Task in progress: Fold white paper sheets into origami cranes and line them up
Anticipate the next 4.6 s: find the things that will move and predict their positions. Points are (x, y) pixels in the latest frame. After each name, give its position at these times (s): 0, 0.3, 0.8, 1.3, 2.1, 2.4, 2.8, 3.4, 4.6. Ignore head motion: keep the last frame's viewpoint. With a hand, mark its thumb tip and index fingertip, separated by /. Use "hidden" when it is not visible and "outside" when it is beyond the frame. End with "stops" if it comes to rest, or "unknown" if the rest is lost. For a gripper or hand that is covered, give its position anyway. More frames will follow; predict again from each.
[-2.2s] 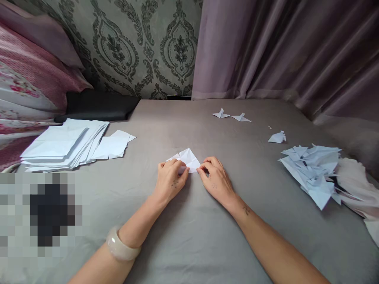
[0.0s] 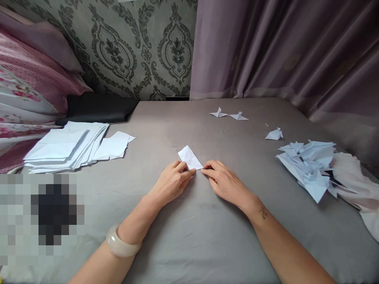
partly folded white origami paper: (189, 159) (190, 159) (189, 159) (187, 162) (189, 165) (189, 165) (191, 165) (193, 166) (190, 165)
left hand: (191, 177)/(197, 171) (195, 177)/(200, 169) (190, 172)/(191, 173) (181, 171)/(188, 173) (190, 176)/(189, 171) (177, 174)/(188, 171) (188, 171)/(183, 172) (191, 182)/(197, 180) (181, 172)/(187, 174)
right hand: (212, 175)/(200, 175) (213, 174)/(201, 175) (199, 167)/(199, 166) (207, 168)/(198, 170) (203, 173)/(200, 175) (205, 179)/(198, 181) (204, 183)/(197, 182) (213, 185)/(202, 186) (208, 172)/(200, 173)

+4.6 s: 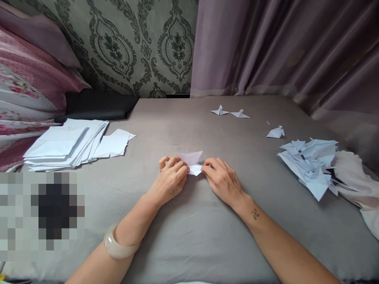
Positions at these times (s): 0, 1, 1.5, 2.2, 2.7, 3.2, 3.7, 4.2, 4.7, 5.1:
partly folded white origami paper: (191, 163) (190, 162) (190, 163) (195, 162) (196, 161) (184, 153) (186, 157) (187, 158) (179, 158) (175, 154)
left hand: (183, 170)/(188, 172) (186, 174)/(187, 175) (182, 174)/(189, 176) (194, 176)/(197, 175) (193, 175)/(195, 172) (178, 154)/(180, 155) (178, 157)/(181, 156) (179, 161)/(181, 156) (173, 160)/(175, 155) (171, 158)/(170, 150)
right hand: (209, 170)/(202, 171) (202, 176)/(198, 177) (196, 173)/(198, 176) (207, 175)/(202, 177) (207, 170)/(205, 175) (232, 151)/(229, 151) (208, 162)/(210, 159) (203, 165)/(209, 157) (190, 165)/(198, 157) (188, 159)/(191, 152)

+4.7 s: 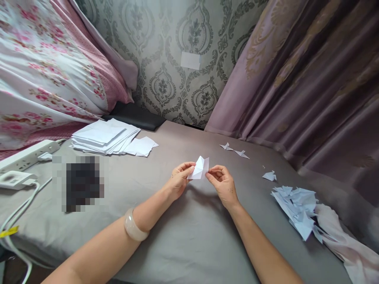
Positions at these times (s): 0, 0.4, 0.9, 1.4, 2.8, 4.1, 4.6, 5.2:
left hand: (197, 167)/(196, 165) (195, 165)/(191, 161) (199, 160)/(197, 156) (199, 161)/(198, 161) (201, 167)/(200, 165) stops
right hand: (208, 174)/(213, 171) (203, 172)/(205, 168) (207, 170)/(209, 164) (209, 170)/(210, 167) (210, 171)/(208, 168) stops

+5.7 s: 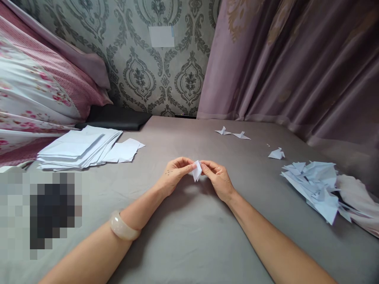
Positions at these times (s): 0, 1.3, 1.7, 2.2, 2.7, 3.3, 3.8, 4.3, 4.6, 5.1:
left hand: (196, 166)/(194, 166) (200, 170)/(196, 170) (201, 171)/(197, 175) (194, 173)/(194, 174) (191, 175)/(193, 175) (194, 179)/(193, 174) (194, 179)/(192, 174) (195, 178)/(193, 174) (194, 168)/(194, 169) (189, 181)/(195, 180)
right hand: (202, 164)/(197, 164) (200, 165)/(196, 165) (203, 164)/(198, 174) (200, 172)/(196, 170) (202, 178)/(199, 178) (200, 178)/(199, 173) (200, 180)/(199, 165) (200, 180)/(198, 164) (204, 169)/(200, 171) (208, 181)/(199, 179)

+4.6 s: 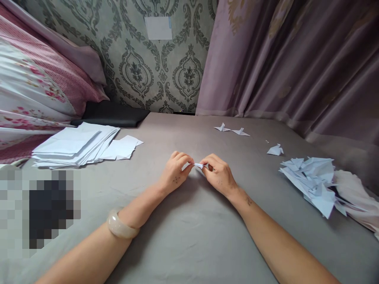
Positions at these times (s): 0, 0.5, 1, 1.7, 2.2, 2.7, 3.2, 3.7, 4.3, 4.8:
partly folded white origami paper: (198, 166) (195, 173) (196, 173) (196, 173) (196, 172) (196, 172) (195, 173) (200, 165) (201, 160) (198, 167)
left hand: (193, 164)/(193, 166) (188, 177)/(194, 176) (192, 170)/(191, 173) (191, 171)/(190, 171) (187, 178)/(196, 178) (187, 183)/(192, 183) (188, 173)/(192, 175) (194, 166)/(191, 167) (195, 163)/(195, 164) (199, 167)/(196, 169)
right hand: (203, 166)/(199, 167) (207, 178)/(198, 176) (201, 171)/(200, 176) (200, 170)/(202, 174) (206, 174)/(196, 173) (206, 176)/(198, 176) (207, 176)/(198, 177) (211, 168)/(206, 165) (206, 164)/(202, 167) (203, 167)/(199, 169)

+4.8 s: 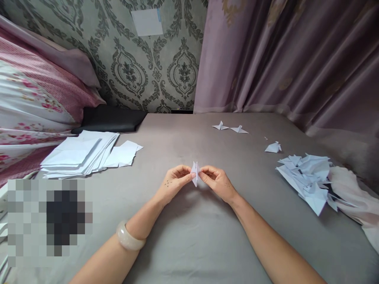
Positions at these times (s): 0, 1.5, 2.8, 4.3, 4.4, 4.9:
left hand: (196, 174)/(194, 175) (199, 178)/(197, 178) (187, 179)/(194, 179) (191, 176)/(189, 179) stops

